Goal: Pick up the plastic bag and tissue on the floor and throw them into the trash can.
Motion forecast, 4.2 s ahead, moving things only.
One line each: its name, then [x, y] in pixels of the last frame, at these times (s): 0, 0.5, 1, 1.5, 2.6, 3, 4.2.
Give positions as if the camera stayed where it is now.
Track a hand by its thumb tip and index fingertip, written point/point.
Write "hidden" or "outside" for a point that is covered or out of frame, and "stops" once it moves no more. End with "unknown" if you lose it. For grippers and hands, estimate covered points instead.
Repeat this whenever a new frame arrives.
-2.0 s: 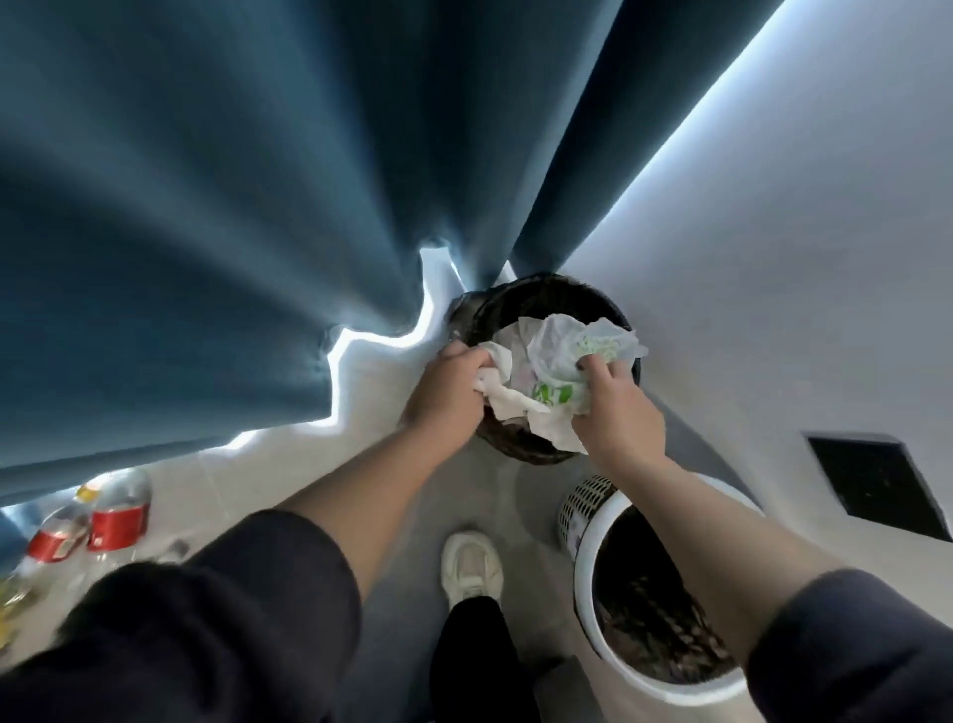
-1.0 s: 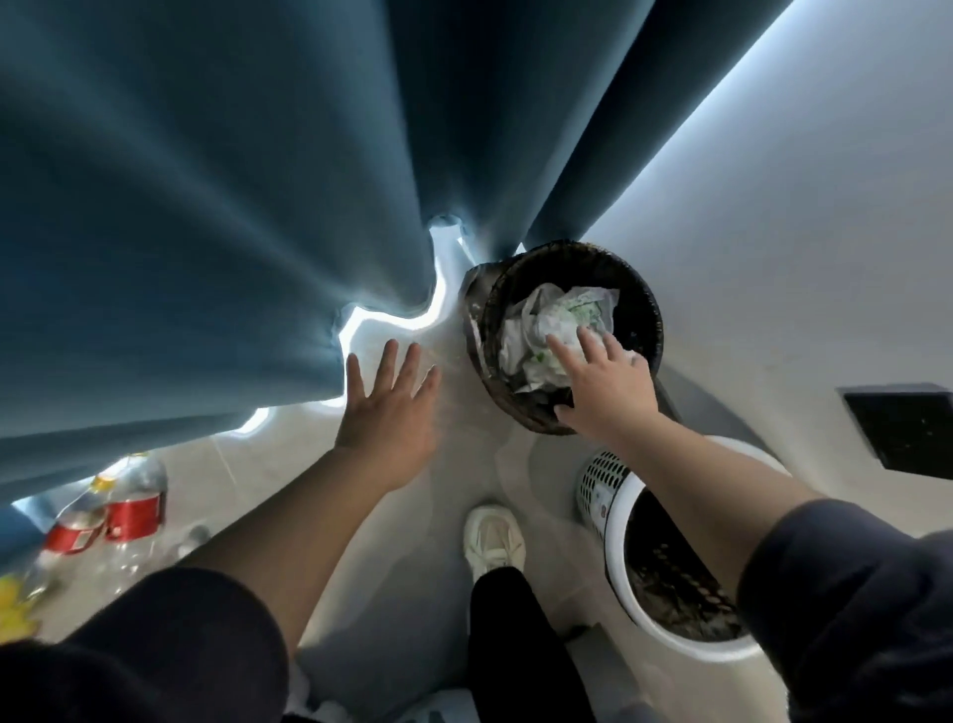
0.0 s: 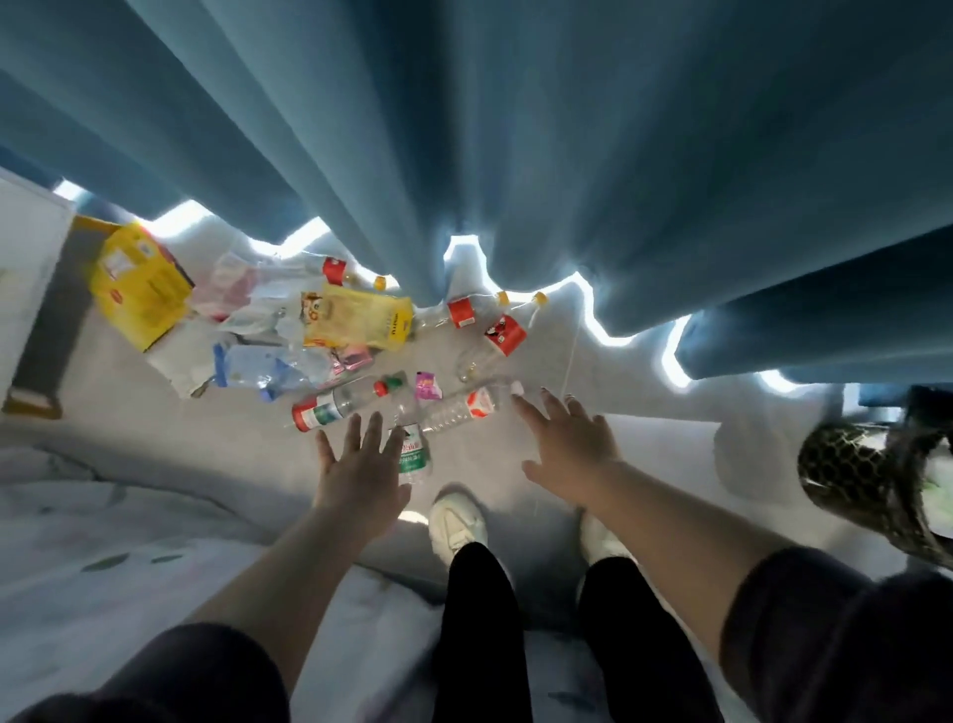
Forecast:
pale yellow pouch: [365, 319] [365, 319] [365, 319] [379, 313] [280, 379] [275, 363] [698, 427]
small purple wrapper: [427, 388] [427, 388] [427, 388] [423, 378] [331, 311] [352, 293] [922, 437]
orange cartoon snack packet: [314, 309] [314, 309] [314, 309] hidden [314, 312] [327, 301] [888, 417]
left hand: [410, 474]/[399, 414] [364, 408]/[344, 374] [346, 385]/[334, 359] [350, 315]/[312, 280] [247, 381]/[244, 375] [228, 360]/[224, 358] [695, 413]/[690, 394]
right hand: [521, 456]/[513, 387] [455, 402]/[432, 355] [421, 387]/[413, 360] [420, 368]/[423, 369] [333, 306]/[338, 300] [341, 297]/[354, 296] [913, 444]/[924, 471]

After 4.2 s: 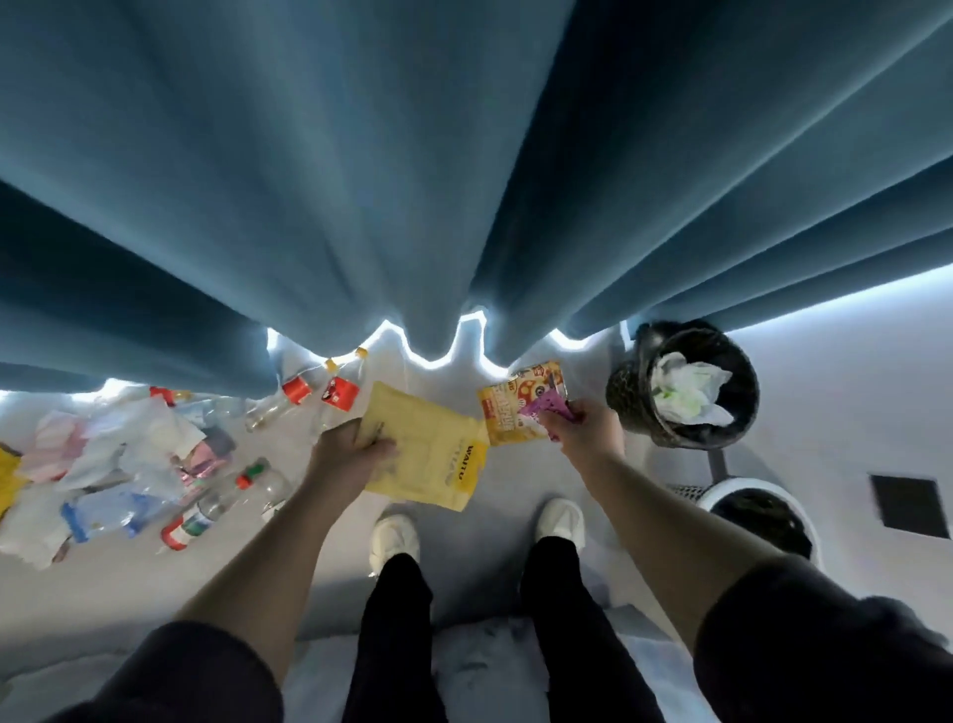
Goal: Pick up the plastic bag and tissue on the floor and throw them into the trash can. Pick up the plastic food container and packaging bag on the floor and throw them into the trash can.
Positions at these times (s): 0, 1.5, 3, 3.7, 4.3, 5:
pale yellow pouch: [424, 447] [677, 379] stops
small purple wrapper: [546, 407] [701, 398] stops
orange cartoon snack packet: [521, 402] [693, 393] stops
white two-cup plastic food tray: [97, 459] [97, 459] [97, 459] [97, 459] [111, 449] [59, 493]
frosted translucent packaging bag: [149, 437] [149, 437] [149, 437] [149, 437] [147, 425] [124, 441]
left hand: [395, 447]/[391, 434] [645, 398]/[637, 355] [198, 537]/[133, 507] [115, 507]/[67, 499] [81, 463]/[69, 488] [15, 534]/[15, 542]
right hand: [541, 414]/[551, 430] [713, 403]/[751, 377] [262, 493]/[248, 424] [173, 474]/[179, 418] [163, 440]/[187, 415] [151, 436]/[164, 431]

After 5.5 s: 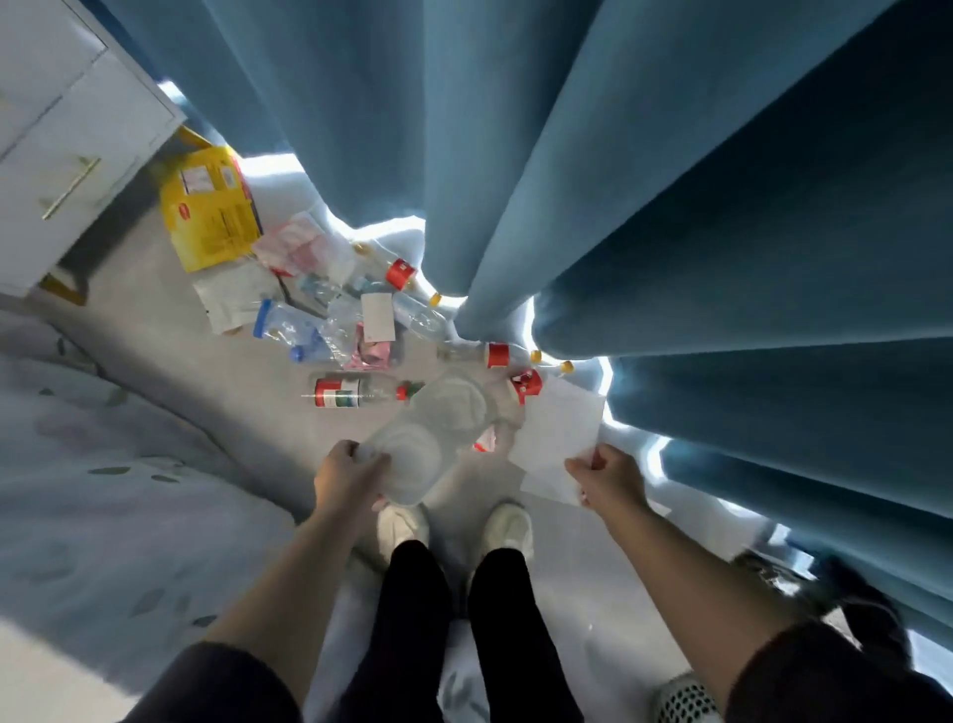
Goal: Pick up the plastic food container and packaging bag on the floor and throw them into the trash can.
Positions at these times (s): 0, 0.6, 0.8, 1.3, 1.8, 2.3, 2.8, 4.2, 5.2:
white two-cup plastic food tray: [427, 435] [564, 538] [667, 592] [869, 684] [853, 648] [847, 645] [808, 625] stops
frosted translucent packaging bag: [558, 435] [699, 573] [785, 631] outside [870, 700] [876, 691] [828, 651] [825, 660] [825, 660]
black bin liner: [864, 614] [864, 614] [864, 614] [864, 614] [864, 614] [864, 614] [864, 614] [850, 657] [829, 639]
left hand: [389, 456]/[376, 460] [520, 547]/[506, 539] [622, 590]/[611, 585] [863, 668]/[836, 642] [835, 635]/[825, 620] [808, 655]/[866, 639] [773, 635]/[820, 619] [802, 582]/[787, 587] [766, 582]/[770, 585]
right hand: [565, 459]/[581, 469] [677, 596]/[682, 611] [759, 651]/[768, 670] outside [859, 707]/[861, 712] [820, 678]/[876, 668] [786, 636]/[830, 631] [794, 680]/[787, 671] [755, 666]/[759, 668]

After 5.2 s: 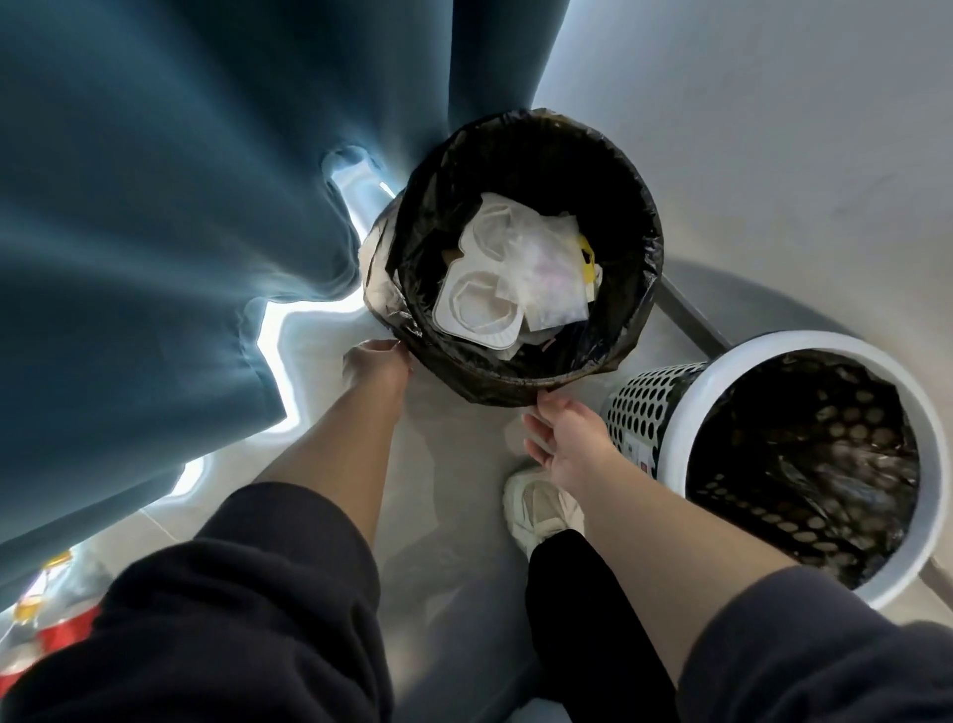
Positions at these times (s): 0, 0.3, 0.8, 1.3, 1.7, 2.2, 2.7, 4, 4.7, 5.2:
white two-cup plastic food tray: [487, 276] [487, 276] [487, 276] [504, 264] stops
frosted translucent packaging bag: [548, 271] [548, 271] [548, 271] [545, 252] [545, 260] stops
left hand: [403, 345]/[405, 343] [395, 310]/[411, 320] [402, 290]/[378, 258] [519, 356]/[501, 247] [527, 360]/[497, 234] outside/[68, 572] outside outside outside outside
right hand: [535, 399]/[537, 397] [554, 396]/[553, 389] [611, 390]/[607, 393] [515, 346]/[529, 254] [540, 348]/[556, 237] [306, 666]/[269, 494] outside outside outside outside

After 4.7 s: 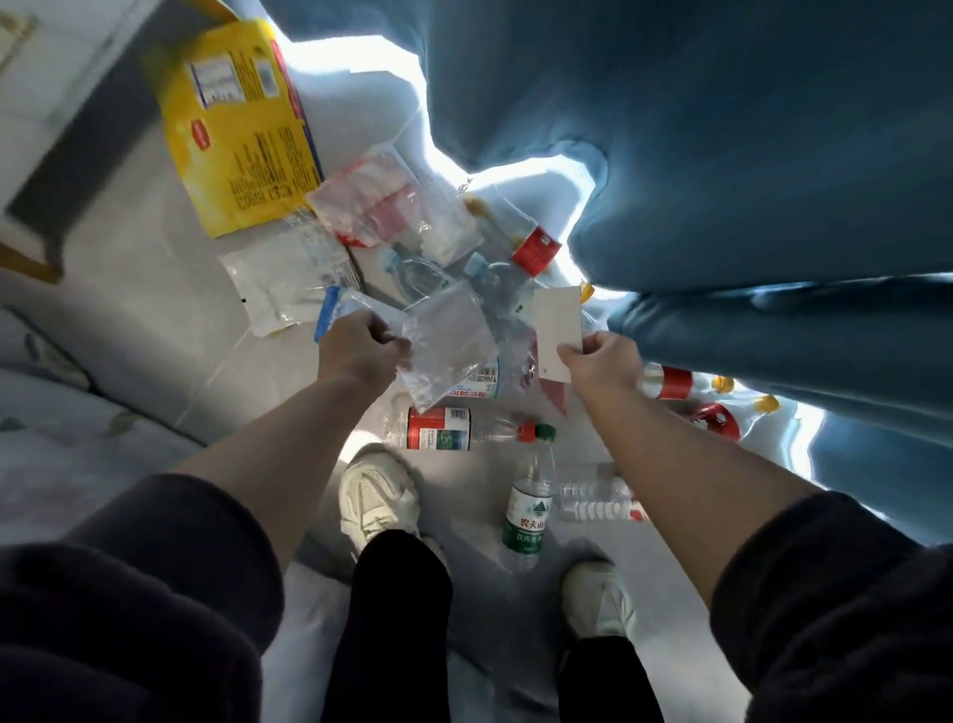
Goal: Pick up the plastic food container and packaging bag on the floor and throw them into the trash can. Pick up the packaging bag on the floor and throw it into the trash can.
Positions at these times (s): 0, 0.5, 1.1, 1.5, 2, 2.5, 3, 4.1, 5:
crinkled clear plastic wrapper: [444, 343] [621, 554] outside outside outside outside outside hidden hidden
small white card: [557, 332] [812, 477] outside outside outside outside outside hidden hidden
blue and white pouch: [345, 312] [345, 312] [345, 312] [345, 312] [345, 312] [345, 312] [345, 312] [345, 312] [392, 334]
pink snack wrapper: [545, 380] [545, 380] [545, 380] [545, 380] [545, 380] [545, 380] [545, 380] [545, 380] [537, 343]
left hand: [405, 342]/[392, 343] [550, 570]/[539, 605] outside outside outside outside outside [504, 588]/[433, 470] [352, 333]/[363, 291]
right hand: [565, 343]/[568, 351] [875, 535]/[877, 533] outside outside outside outside outside [787, 590]/[788, 457] [567, 330]/[554, 313]

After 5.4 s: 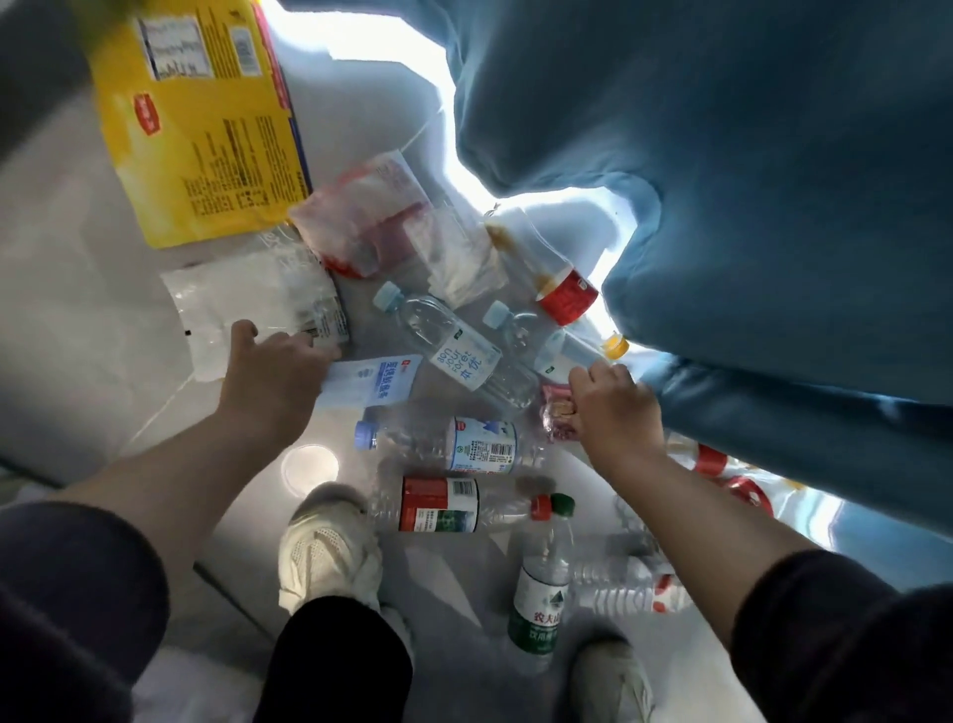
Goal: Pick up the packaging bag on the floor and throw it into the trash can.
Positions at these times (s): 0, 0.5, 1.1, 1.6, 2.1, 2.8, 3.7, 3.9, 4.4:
blue and white pouch: [362, 383] [353, 370] [316, 360] [299, 353] [304, 372] outside outside outside outside
pink snack wrapper: [563, 413] [574, 396] [543, 343] [462, 272] [521, 284] outside outside outside outside
small clear zip bag: [454, 253] [454, 253] [454, 253] [429, 249] [477, 251] outside outside outside outside
left hand: [307, 375]/[318, 370] [297, 382]/[292, 379] [256, 386]/[248, 390] [252, 387]/[245, 390] [250, 420]/[238, 422] outside outside outside outside
right hand: [588, 414]/[582, 383] [548, 401]/[599, 403] [557, 334]/[568, 329] [477, 259]/[484, 255] [540, 282]/[546, 257] outside outside outside outside

